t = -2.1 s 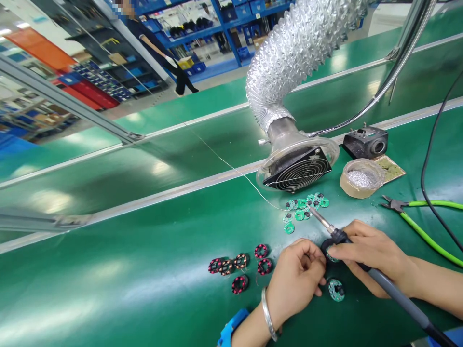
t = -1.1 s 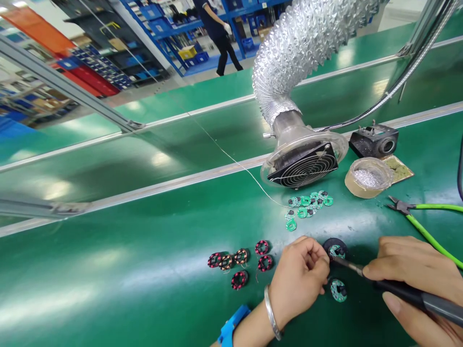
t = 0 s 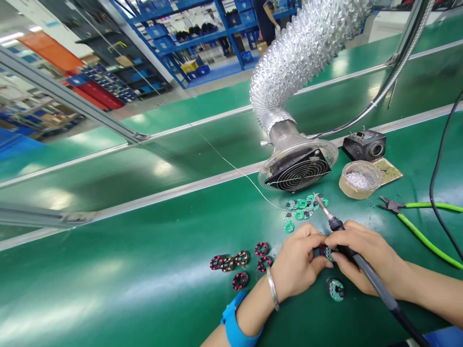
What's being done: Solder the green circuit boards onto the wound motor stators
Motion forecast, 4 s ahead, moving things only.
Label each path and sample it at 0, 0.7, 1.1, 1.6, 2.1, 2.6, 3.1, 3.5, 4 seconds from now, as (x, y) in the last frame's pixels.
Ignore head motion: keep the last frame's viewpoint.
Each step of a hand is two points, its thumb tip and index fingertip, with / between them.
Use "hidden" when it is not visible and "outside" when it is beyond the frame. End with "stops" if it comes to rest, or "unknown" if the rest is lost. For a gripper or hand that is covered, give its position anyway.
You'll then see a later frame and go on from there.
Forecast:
soldering iron: (360, 261) (358, 266) (367, 263) (392, 273) (389, 274) (375, 260) (359, 264) (368, 259) (360, 260)
black round holder disc: (323, 253) (328, 248) (328, 249) (330, 250) (330, 250) (330, 250) (328, 250) (333, 251) (328, 251)
stator with green board attached: (327, 254) (329, 252) (332, 253) (332, 253) (332, 253) (333, 253) (330, 253) (341, 253) (332, 253)
left hand: (333, 262)/(332, 254) (325, 259)/(324, 266) (320, 263)/(323, 269) (320, 263)/(324, 269) (319, 264)/(323, 270) (320, 262)/(323, 268) (321, 264)/(326, 270) (326, 260)/(329, 259) (317, 256)/(324, 254)
right hand: (340, 252)/(327, 248) (343, 257)/(328, 259) (352, 255)/(332, 248) (375, 273)/(362, 276) (375, 274)/(359, 274) (352, 256)/(336, 244) (342, 259)/(326, 249) (351, 259)/(334, 248) (341, 259)/(327, 248)

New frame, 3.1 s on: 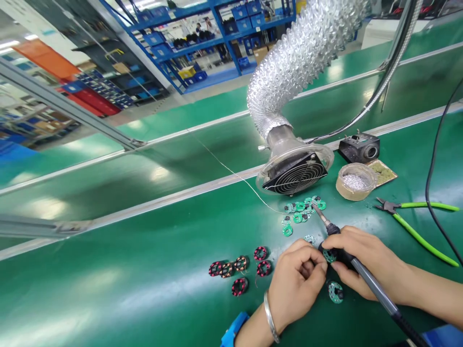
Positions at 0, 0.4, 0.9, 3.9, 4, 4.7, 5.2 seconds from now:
soldering iron: (357, 265) (366, 260) (358, 261) (364, 249) (354, 259) (359, 255) (347, 258)
stator with green board attached: (329, 254) (340, 254) (331, 255) hidden hidden hidden hidden
red wound motor stator: (260, 254) (260, 254) (260, 254) (259, 256) (266, 256) (330, 254) (330, 252)
left hand: (321, 266)/(326, 272) (325, 262)/(328, 261) (316, 258)/(323, 256) (272, 263)/(263, 247) (275, 261)/(270, 250) (338, 265)/(332, 249) (316, 261)/(322, 264)
right hand: (341, 260)/(324, 251) (349, 261)/(333, 250) (340, 260)/(325, 250) (344, 258)/(333, 258) (340, 258)/(328, 260) (349, 247)/(338, 251) (336, 257)/(324, 250)

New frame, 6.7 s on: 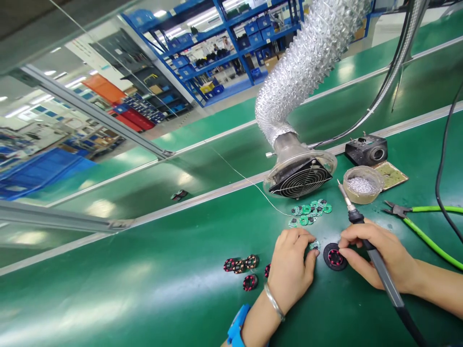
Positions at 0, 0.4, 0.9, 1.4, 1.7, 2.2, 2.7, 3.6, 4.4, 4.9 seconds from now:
soldering iron: (371, 251) (354, 269) (368, 258) (379, 256) (364, 265) (359, 273) (359, 266) (358, 274) (389, 297) (387, 293)
black round holder disc: (335, 256) (333, 257) (330, 258) (335, 257) (332, 256) (326, 261) (333, 254) (331, 251) (334, 255) (334, 255)
red wound motor stator: (336, 256) (334, 257) (332, 257) (335, 258) (334, 261) (331, 266) (335, 261) hidden (335, 258) (335, 258)
round green circuit board: (315, 246) (318, 251) (331, 242) (342, 242) (335, 260) (333, 267) (336, 260) (332, 254) (336, 257) (336, 257)
left hand: (313, 251)/(316, 243) (319, 252)/(314, 254) (330, 260)/(331, 252) (328, 271)/(333, 252) (328, 281)/(345, 286) (327, 269)/(333, 253) (327, 264)/(333, 265) (323, 261)/(328, 265) (323, 262)/(329, 267) (324, 262)/(331, 268)
right hand: (347, 248)/(344, 242) (332, 266)/(322, 262) (347, 251)/(333, 240) (353, 250)/(341, 241) (347, 264)/(333, 253) (344, 268)/(327, 262) (345, 262)/(328, 255) (350, 271)/(327, 264) (376, 283)/(362, 283) (375, 284)/(361, 284)

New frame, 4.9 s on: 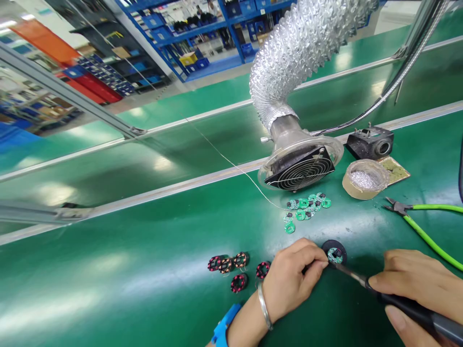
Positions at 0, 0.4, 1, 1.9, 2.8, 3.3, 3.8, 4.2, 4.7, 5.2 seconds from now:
soldering iron: (405, 305) (402, 302) (400, 300) (361, 278) (370, 266) (372, 280) (404, 286) (399, 290) (401, 286) (387, 267)
left hand: (323, 261)/(330, 267) (322, 262)/(329, 268) (321, 261)/(328, 266) (321, 263)/(327, 272) (333, 262)/(327, 268) (326, 264)/(326, 267) (325, 266)/(326, 268) (325, 267)/(326, 267) (326, 267)/(327, 268) (332, 276)/(326, 256)
right hand: (391, 294)/(372, 291) (388, 290)/(372, 291) (390, 296)/(373, 293) (345, 268)/(323, 258) (343, 262)/(329, 250) (350, 266)/(332, 265) (390, 287)/(366, 271) (385, 287)/(368, 285) (393, 286)/(374, 281) (357, 251)/(339, 246)

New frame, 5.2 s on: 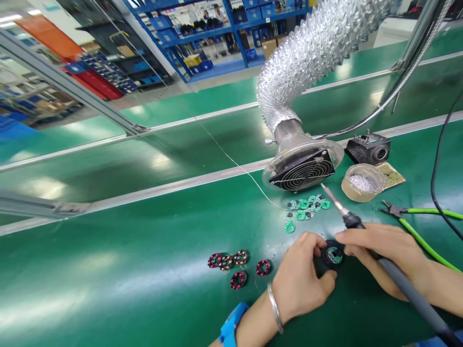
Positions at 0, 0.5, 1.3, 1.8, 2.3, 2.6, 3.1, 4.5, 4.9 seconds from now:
soldering iron: (383, 262) (361, 264) (361, 275) (358, 274) (394, 290) (395, 292) (394, 291) (396, 307) (394, 303)
left hand: (330, 275)/(325, 256) (328, 269)/(324, 255) (325, 265)/(327, 274) (322, 265)/(322, 275) (321, 265)/(325, 273) stops
right hand: (355, 249)/(339, 242) (342, 257)/(328, 251) (344, 267)/(328, 263) (343, 267)/(326, 261) (383, 285)/(359, 273) (378, 283)/(360, 283) (382, 285)/(366, 285) (387, 297)/(362, 294) (383, 293)/(360, 293)

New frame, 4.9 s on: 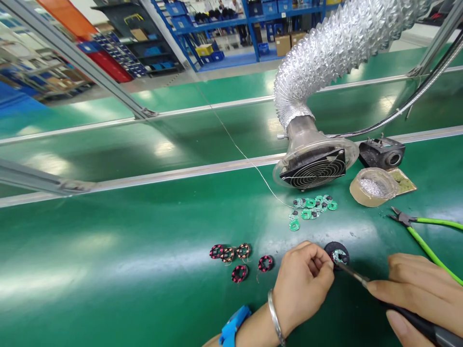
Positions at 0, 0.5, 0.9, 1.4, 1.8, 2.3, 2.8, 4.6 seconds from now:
soldering iron: (405, 312) (405, 315) (410, 300) (406, 312) (410, 310) (422, 282) (428, 295) (432, 258)
thin solder wire: (246, 158) (246, 158) (246, 158) (246, 158) (246, 158) (246, 158) (243, 162) (249, 171)
right hand: (392, 301)/(369, 298) (390, 302)/(368, 299) (404, 301)/(380, 293) (395, 300)/(372, 296) (402, 307)/(376, 297) (427, 297)/(408, 276) (422, 303)/(405, 280) (407, 254)/(406, 232)

